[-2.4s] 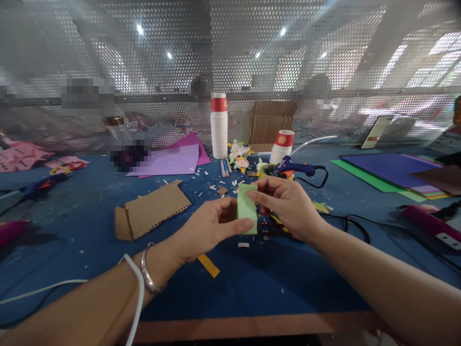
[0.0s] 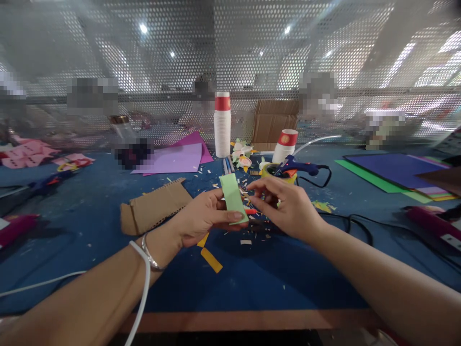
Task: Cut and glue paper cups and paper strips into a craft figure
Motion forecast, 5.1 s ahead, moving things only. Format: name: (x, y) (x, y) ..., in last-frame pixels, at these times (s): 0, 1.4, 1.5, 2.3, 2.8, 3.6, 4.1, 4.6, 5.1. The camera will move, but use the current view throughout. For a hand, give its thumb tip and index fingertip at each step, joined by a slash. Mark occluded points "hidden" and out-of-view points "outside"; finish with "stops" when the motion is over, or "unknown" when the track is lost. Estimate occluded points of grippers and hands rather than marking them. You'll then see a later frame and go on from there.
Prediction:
light green paper piece: (233, 198) (244, 198) (243, 195) (241, 205) (240, 202) (240, 204) (240, 208) (233, 201) (237, 198)
left hand: (250, 219)/(247, 200) (244, 200)/(246, 209) (247, 203)/(248, 209) (245, 205)/(240, 215) (248, 217)/(247, 212) (246, 224)/(242, 221) (248, 219)/(243, 227) (242, 197)/(235, 204) (242, 198)/(238, 199)
right hand: (252, 198)/(248, 194) (246, 201)/(257, 212) (247, 202)/(257, 212) (248, 197)/(249, 204) (249, 194)/(251, 202) (249, 195)/(254, 203) (249, 199)/(253, 206) (250, 206)/(242, 198) (248, 205)/(247, 210)

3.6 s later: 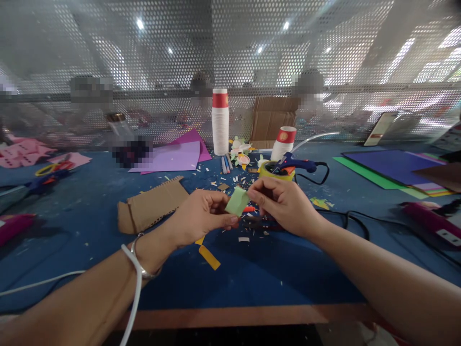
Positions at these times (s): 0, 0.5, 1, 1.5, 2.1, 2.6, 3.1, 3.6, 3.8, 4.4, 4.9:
left hand: (243, 222)/(239, 219) (245, 217)/(240, 225) (239, 195)/(232, 202) (239, 196)/(235, 197) (239, 193)/(243, 200) (239, 195)/(242, 202) (243, 201)/(243, 203) (247, 207)/(242, 203) (245, 207)/(241, 206) (242, 206)/(234, 214) (246, 212)/(242, 215)
right hand: (246, 193)/(251, 201) (246, 196)/(250, 204) (247, 203)/(239, 196) (245, 203)/(244, 207) (244, 199)/(246, 203) (243, 199)/(246, 204) (242, 199)/(247, 203) (243, 198)/(245, 201) (243, 198)/(247, 202) (240, 203)/(245, 208) (240, 202)/(246, 209)

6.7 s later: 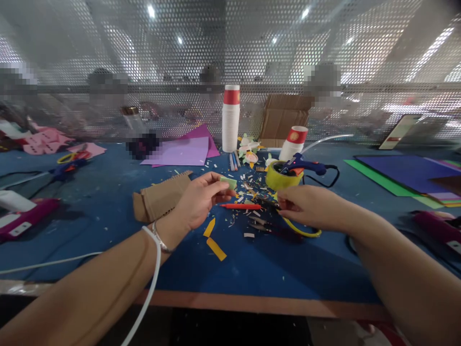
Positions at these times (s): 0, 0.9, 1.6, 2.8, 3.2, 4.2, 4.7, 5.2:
light green paper piece: (228, 184) (224, 180) (229, 182) (233, 185) (233, 185) (231, 185) (233, 189) (235, 192)
scissors with yellow and red handles: (288, 216) (284, 189) (261, 208) stops
left hand: (231, 183)/(225, 184) (230, 181)/(222, 182) (235, 183)/(228, 185) (240, 188)/(230, 191) (240, 190)/(230, 193) (237, 187)/(226, 190) (239, 191)/(226, 192) (243, 194)/(233, 192)
right hand: (282, 212)/(287, 214) (277, 194)/(276, 185) (244, 214)/(251, 201) (244, 213)/(251, 210) (244, 213)/(258, 214) stops

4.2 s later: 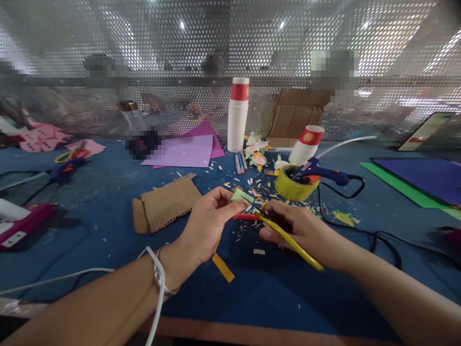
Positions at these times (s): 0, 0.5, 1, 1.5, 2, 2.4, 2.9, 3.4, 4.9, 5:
light green paper piece: (242, 199) (244, 204) (247, 208) (246, 206) (262, 222) (258, 217) (243, 198) (246, 204) (252, 213) (253, 216)
scissors with yellow and red handles: (277, 229) (277, 229) (277, 229) (279, 228) (285, 212) (283, 212) (279, 223) (279, 229) (286, 216) (283, 219)
left hand: (250, 203)/(237, 205) (252, 207)/(236, 206) (256, 211)/(245, 206) (257, 208)/(243, 206) (259, 223)/(263, 232) (268, 227)/(257, 206) (250, 202)/(240, 196) (255, 209)/(246, 203) (261, 219)/(248, 207) (264, 224)/(251, 209)
right hand: (256, 230)/(273, 229) (256, 229)/(269, 227) (256, 229)/(272, 230) (258, 224)/(281, 232) (261, 218)/(270, 214) (260, 222)/(271, 214) (259, 233)/(263, 211) (257, 234)/(264, 222) (260, 220)/(280, 226) (258, 223)/(277, 229)

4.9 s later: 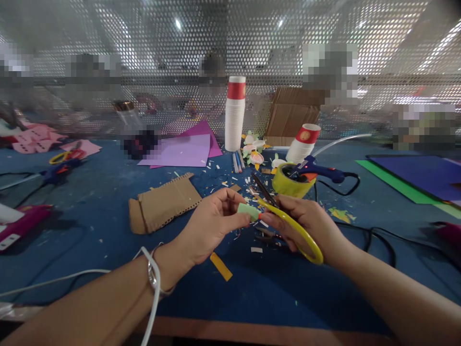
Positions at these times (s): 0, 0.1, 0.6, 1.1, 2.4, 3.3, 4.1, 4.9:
light green paper piece: (249, 211) (250, 215) (256, 218) (310, 302) (257, 199) (259, 205) (263, 210) (239, 191)
scissors with yellow and red handles: (282, 214) (279, 217) (288, 210) (284, 212) (289, 204) (286, 209) (289, 211) (294, 203)
left hand: (257, 218)/(244, 206) (260, 222)/(248, 208) (259, 235)/(258, 212) (258, 228)/(255, 227) (256, 204)/(253, 199) (262, 208)/(255, 196) (257, 209)/(259, 207) (241, 193)/(239, 180)
right hand: (256, 219)/(276, 224) (255, 222)/(274, 227) (261, 221)/(271, 226) (258, 218)/(271, 224) (265, 208)/(280, 212) (263, 217)/(278, 217) (265, 213)/(281, 218) (290, 220)/(269, 207)

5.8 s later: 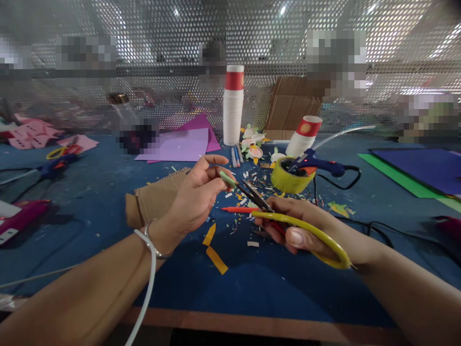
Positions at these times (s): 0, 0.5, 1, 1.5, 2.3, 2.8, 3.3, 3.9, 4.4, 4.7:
light green paper piece: (228, 180) (232, 179) (235, 183) (238, 188) (242, 193) (242, 195) (243, 196) (245, 196) (244, 202) (244, 203)
scissors with yellow and red handles: (285, 219) (283, 212) (275, 218) (276, 218) (278, 220) (277, 220) (276, 221) (277, 220) (276, 225) (275, 226)
left hand: (228, 185)/(226, 163) (233, 183)/(228, 165) (236, 185)/(237, 178) (240, 191)/(242, 181) (244, 198)/(247, 186) (245, 199)/(247, 187) (245, 200)/(248, 188) (244, 199)/(238, 189) (244, 206)/(248, 200) (245, 209)/(242, 200)
right hand: (282, 236)/(261, 229) (266, 222)/(278, 221) (257, 223)/(273, 221) (257, 226)/(274, 223) (256, 223)/(273, 228) (256, 223)/(276, 232) (254, 223)/(276, 228) (256, 223)/(281, 230) (256, 227)/(277, 234) (255, 228)/(273, 234)

